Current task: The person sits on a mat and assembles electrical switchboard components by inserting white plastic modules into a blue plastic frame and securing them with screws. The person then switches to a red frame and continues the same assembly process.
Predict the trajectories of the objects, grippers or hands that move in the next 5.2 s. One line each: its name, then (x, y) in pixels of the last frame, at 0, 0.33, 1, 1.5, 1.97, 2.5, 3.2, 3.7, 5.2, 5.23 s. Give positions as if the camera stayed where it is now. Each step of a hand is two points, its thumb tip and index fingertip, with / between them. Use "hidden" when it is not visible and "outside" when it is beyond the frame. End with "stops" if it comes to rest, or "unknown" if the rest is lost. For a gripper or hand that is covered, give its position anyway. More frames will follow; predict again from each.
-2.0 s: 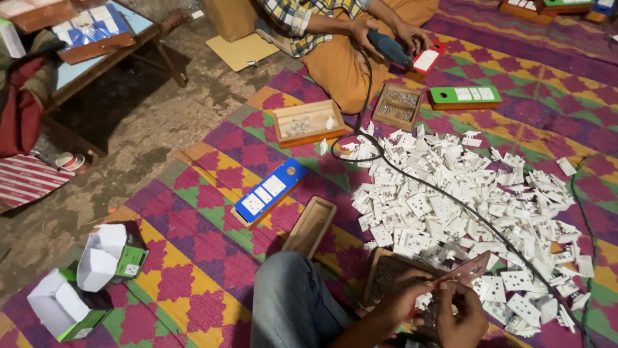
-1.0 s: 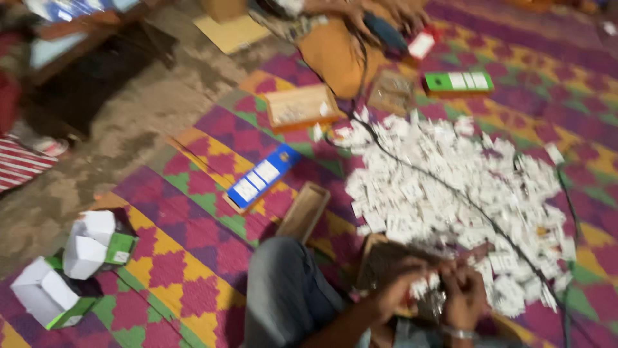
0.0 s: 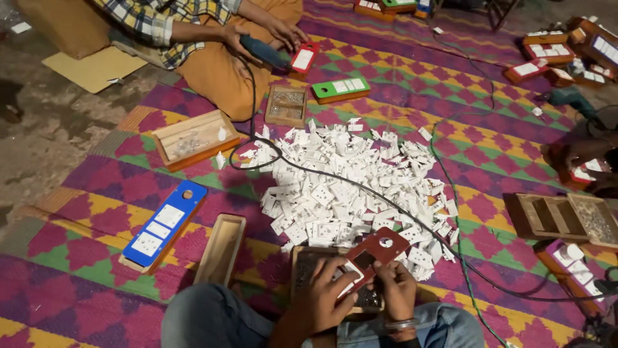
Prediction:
red switchboard faceplate: (365, 261) (354, 256) (334, 243) (334, 243) (317, 234) (322, 241) (337, 259) stops
left hand: (354, 297)/(355, 276) (342, 289)/(325, 244) (322, 277)/(307, 235) (322, 275)/(306, 235) (304, 268)/(289, 228) (306, 275)/(291, 237) (316, 286)/(308, 243) (317, 291)/(307, 247) (323, 286)/(310, 247) (324, 286)/(310, 247)
right hand: (382, 263)/(383, 266) (361, 268)/(360, 261) (337, 276)/(340, 279) (336, 278)/(339, 275) (372, 275)/(399, 242) (358, 264)/(362, 249) (361, 257)/(355, 264) stops

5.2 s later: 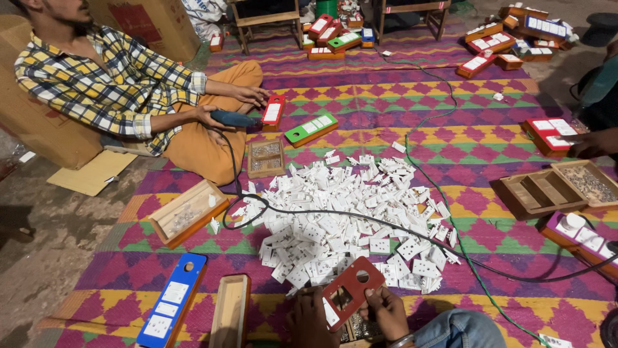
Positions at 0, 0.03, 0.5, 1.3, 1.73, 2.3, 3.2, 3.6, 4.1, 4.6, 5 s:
red switchboard faceplate: (347, 292) (347, 292) (348, 291) (347, 293) (330, 286) (346, 294) (353, 301) (349, 299) (293, 265) (310, 271) (297, 264)
left hand: (340, 325)/(317, 288) (340, 325)/(318, 288) (341, 318)/(318, 287) (339, 322)/(316, 290) (326, 326)/(302, 287) (339, 320)/(319, 285) (345, 329)/(324, 290) (344, 326)/(318, 286) (291, 296)/(262, 275) (304, 304)/(280, 267) (294, 294)/(263, 267)
right hand: (365, 285)/(363, 294) (365, 284)/(363, 294) (366, 284)/(365, 293) (363, 284)/(362, 294) (469, 261)/(523, 258) (376, 281)/(374, 285) (375, 285)/(368, 289) (372, 287)/(366, 294) (375, 258)/(380, 253) (382, 256)/(387, 241) (326, 261)/(339, 244)

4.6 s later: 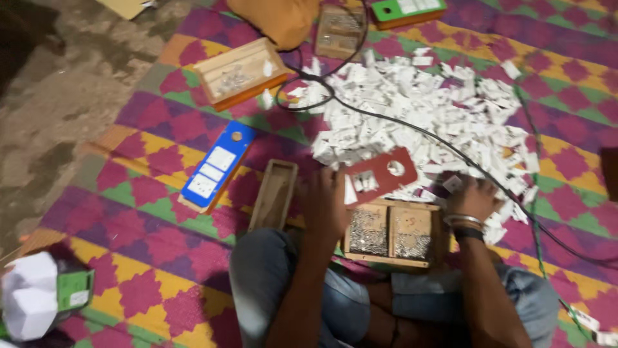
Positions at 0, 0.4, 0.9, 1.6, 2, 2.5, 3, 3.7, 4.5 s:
red switchboard faceplate: (372, 178) (360, 166) (365, 169) (397, 194) (402, 196) (367, 169) (362, 163) (391, 183) (395, 190)
white switch module: hidden hidden hidden (419, 197) (392, 199) (352, 177) (348, 174) (376, 189) (384, 192)
white switch module: hidden hidden hidden hidden hidden hidden hidden (449, 188) (400, 188)
left hand: (354, 206)/(341, 163) (346, 195)/(323, 159) (351, 200)/(329, 162) (369, 220)/(367, 175) (370, 222)/(373, 178) (355, 208)/(331, 163) (351, 199)/(325, 161) (367, 214)/(359, 170) (373, 217)/(369, 171)
right hand: (443, 183)/(458, 170) (383, 170)/(401, 156) (411, 152)/(423, 137) (431, 212)/(431, 204) (397, 210)/(398, 211) (446, 159)/(445, 157) (419, 154)/(421, 154) (459, 190)/(459, 174) (405, 186)/(407, 175)

